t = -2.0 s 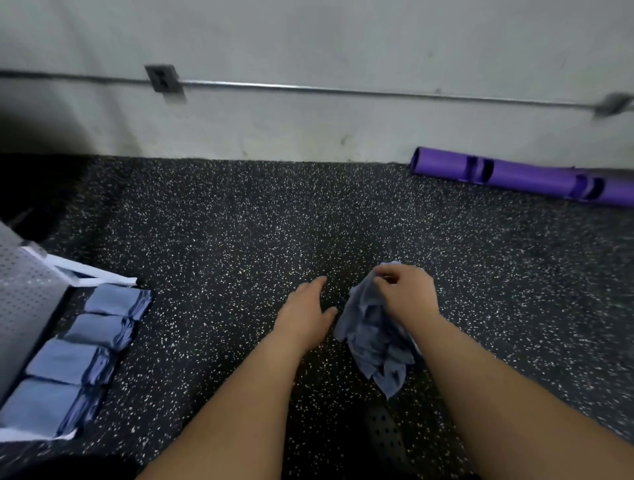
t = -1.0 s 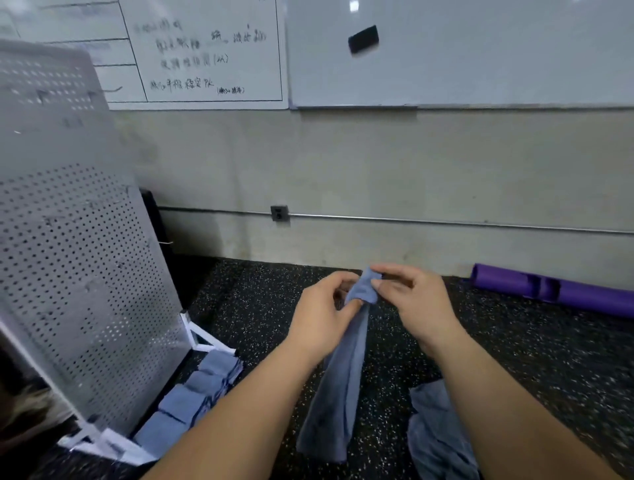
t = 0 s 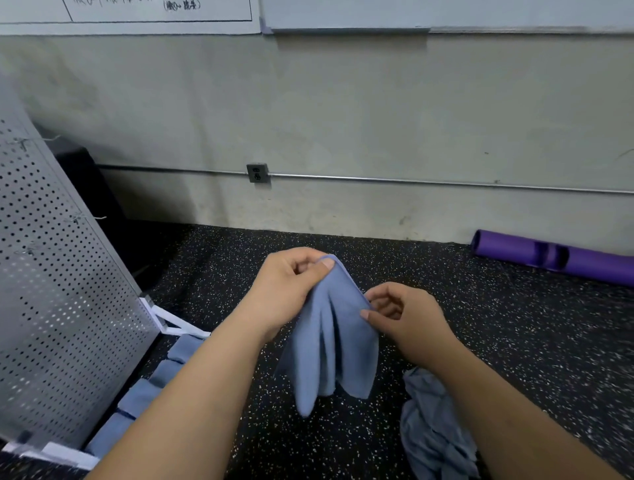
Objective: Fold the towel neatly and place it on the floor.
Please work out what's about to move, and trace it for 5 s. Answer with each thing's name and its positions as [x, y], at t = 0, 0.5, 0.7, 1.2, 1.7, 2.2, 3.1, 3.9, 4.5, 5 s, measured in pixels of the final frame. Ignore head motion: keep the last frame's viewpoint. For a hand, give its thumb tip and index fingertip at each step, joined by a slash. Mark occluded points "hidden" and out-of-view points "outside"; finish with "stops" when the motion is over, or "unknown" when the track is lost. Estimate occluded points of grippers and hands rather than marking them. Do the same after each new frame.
blue towel: [334, 336] [345, 369] [349, 357] [341, 341] [369, 370] [377, 360] [382, 377] [385, 374] [374, 377] [358, 353]
left hand: [326, 261]/[333, 268] [290, 251]/[292, 260] [255, 242]/[260, 249] [222, 247]/[226, 258] [323, 276]/[326, 285] [362, 295]/[370, 300] [367, 301]/[373, 304] [364, 297]/[373, 297] [371, 301]/[374, 302] [351, 295]/[357, 294]
right hand: [364, 316]/[365, 305] [401, 342]/[399, 346] [419, 345]/[420, 350] [454, 324]/[457, 335] [410, 304]/[407, 314] [383, 334]/[371, 287] [386, 315]/[377, 294] [387, 297]/[388, 304] [381, 299]/[386, 307] [375, 314]/[381, 314]

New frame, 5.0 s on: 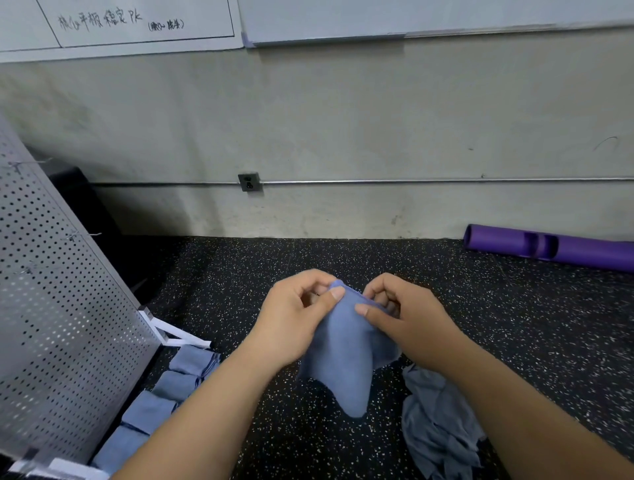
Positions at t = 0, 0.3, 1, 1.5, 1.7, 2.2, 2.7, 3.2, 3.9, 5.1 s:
blue towel: [347, 346] [326, 327] [313, 319] [321, 320] [324, 318] [348, 323] [354, 314] [343, 316] [347, 314] [350, 361]
left hand: [337, 291]/[342, 290] [281, 262]/[286, 253] [230, 264]/[234, 263] [240, 267]/[240, 268] [245, 265]/[243, 267] [261, 274]/[265, 275] [250, 265]/[253, 268] [256, 264]/[257, 268] [258, 275]/[262, 284] [345, 303]/[345, 303]
right hand: [361, 308]/[367, 308] [382, 323]/[387, 315] [407, 294]/[408, 291] [417, 282]/[420, 275] [423, 276]/[428, 275] [433, 271]/[433, 272] [428, 272]/[432, 276] [431, 265]/[431, 267] [423, 269]/[425, 278] [355, 304]/[356, 292]

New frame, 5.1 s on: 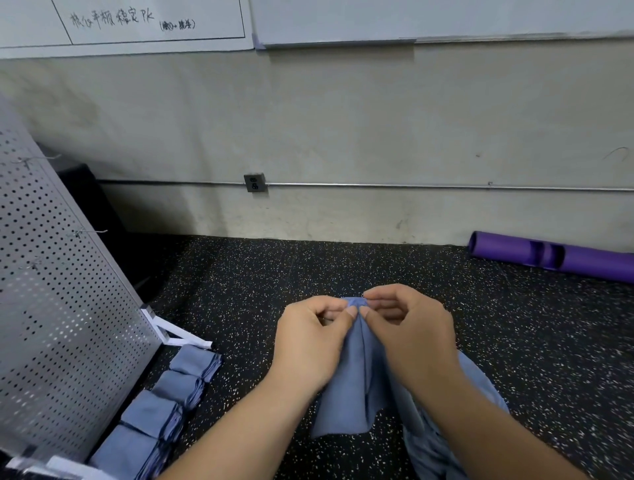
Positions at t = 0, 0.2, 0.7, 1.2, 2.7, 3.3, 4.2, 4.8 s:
blue towel: [357, 368] [357, 363] [353, 359] [337, 338] [364, 350] [360, 353] [354, 332] [358, 327]
left hand: [352, 309]/[353, 309] [349, 308]/[350, 310] [344, 304]/[349, 306] [333, 296]/[337, 292] [325, 305]/[323, 306] [320, 297]/[319, 301] [309, 278]/[307, 286] [309, 267]/[312, 275]
right hand: [363, 310]/[364, 298] [363, 311]/[364, 298] [360, 312]/[358, 299] [381, 311]/[377, 286] [403, 308]/[413, 297] [397, 314]/[402, 296] [403, 281]/[406, 269] [404, 270]/[400, 257]

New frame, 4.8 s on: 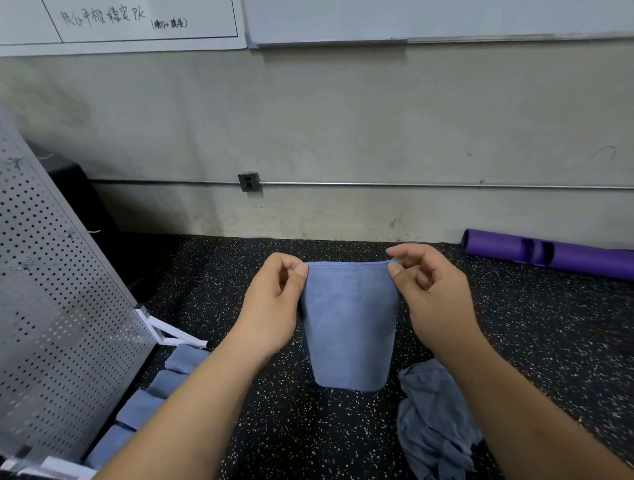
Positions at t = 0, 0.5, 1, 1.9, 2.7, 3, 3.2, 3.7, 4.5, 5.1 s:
blue towel: [350, 324] [354, 343] [332, 375] [319, 326] [291, 310] [291, 310] [280, 306] [279, 300] [285, 302] [294, 288]
left hand: [301, 265]/[305, 274] [326, 295]/[328, 282] [319, 283]/[324, 280] [270, 256]/[270, 252] [231, 239]/[231, 239] [226, 238]/[227, 238] [216, 236]/[217, 235] [206, 233]/[207, 232] [215, 234]/[216, 230] [207, 231]/[207, 227]
right hand: [394, 268]/[390, 255] [395, 274]/[392, 264] [323, 322]/[332, 300] [352, 330]/[356, 307] [348, 334]/[361, 334] [354, 329]/[357, 330] [354, 339]/[357, 334] [362, 330]/[367, 324] [367, 336]/[369, 333] [384, 304]/[389, 298]

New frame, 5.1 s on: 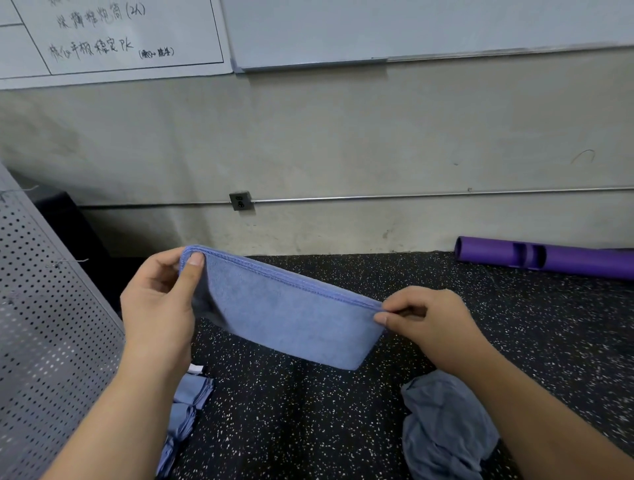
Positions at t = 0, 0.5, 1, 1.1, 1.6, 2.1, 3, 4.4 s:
blue towel: [285, 310] [311, 299] [319, 294] [323, 292] [328, 298] [333, 307] [325, 299] [344, 311]
left hand: [194, 257]/[195, 252] [219, 264]/[222, 261] [230, 264]/[230, 261] [232, 265]/[233, 261] [242, 271]/[235, 256] [243, 274]/[242, 266] [234, 269]/[231, 260] [251, 283]/[250, 281]
right hand: [379, 321]/[383, 314] [406, 287]/[413, 278] [416, 282]/[426, 273] [419, 278]/[429, 261] [421, 280]/[420, 261] [423, 280]/[421, 272] [427, 282]/[424, 275] [433, 277]/[438, 272]

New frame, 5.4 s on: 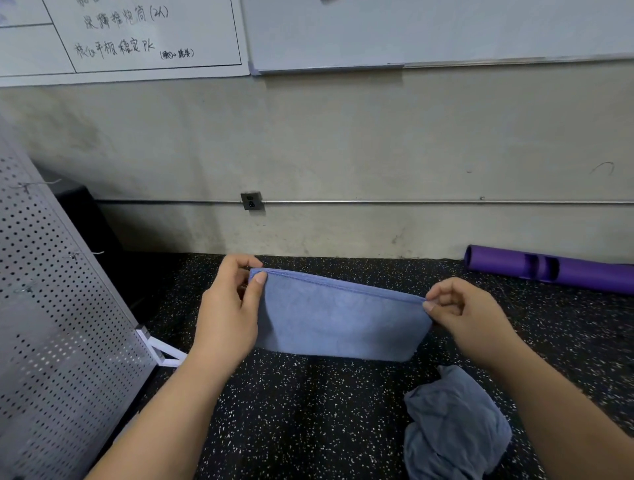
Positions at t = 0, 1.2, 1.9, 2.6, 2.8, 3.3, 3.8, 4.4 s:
blue towel: [339, 317] [376, 373] [342, 350] [351, 350] [355, 340] [354, 351] [350, 336] [342, 330]
left hand: [261, 274]/[260, 270] [347, 328]/[345, 291] [328, 306]/[328, 301] [318, 290]/[313, 294] [322, 289]/[316, 299] [344, 296]/[341, 290] [343, 297]/[343, 285] [331, 292]/[332, 277]
right hand: [426, 308]/[428, 302] [370, 327]/[372, 310] [384, 328]/[386, 313] [390, 290]/[386, 293] [385, 291]/[388, 300] [360, 300]/[364, 301] [357, 306]/[355, 292] [366, 297]/[359, 281]

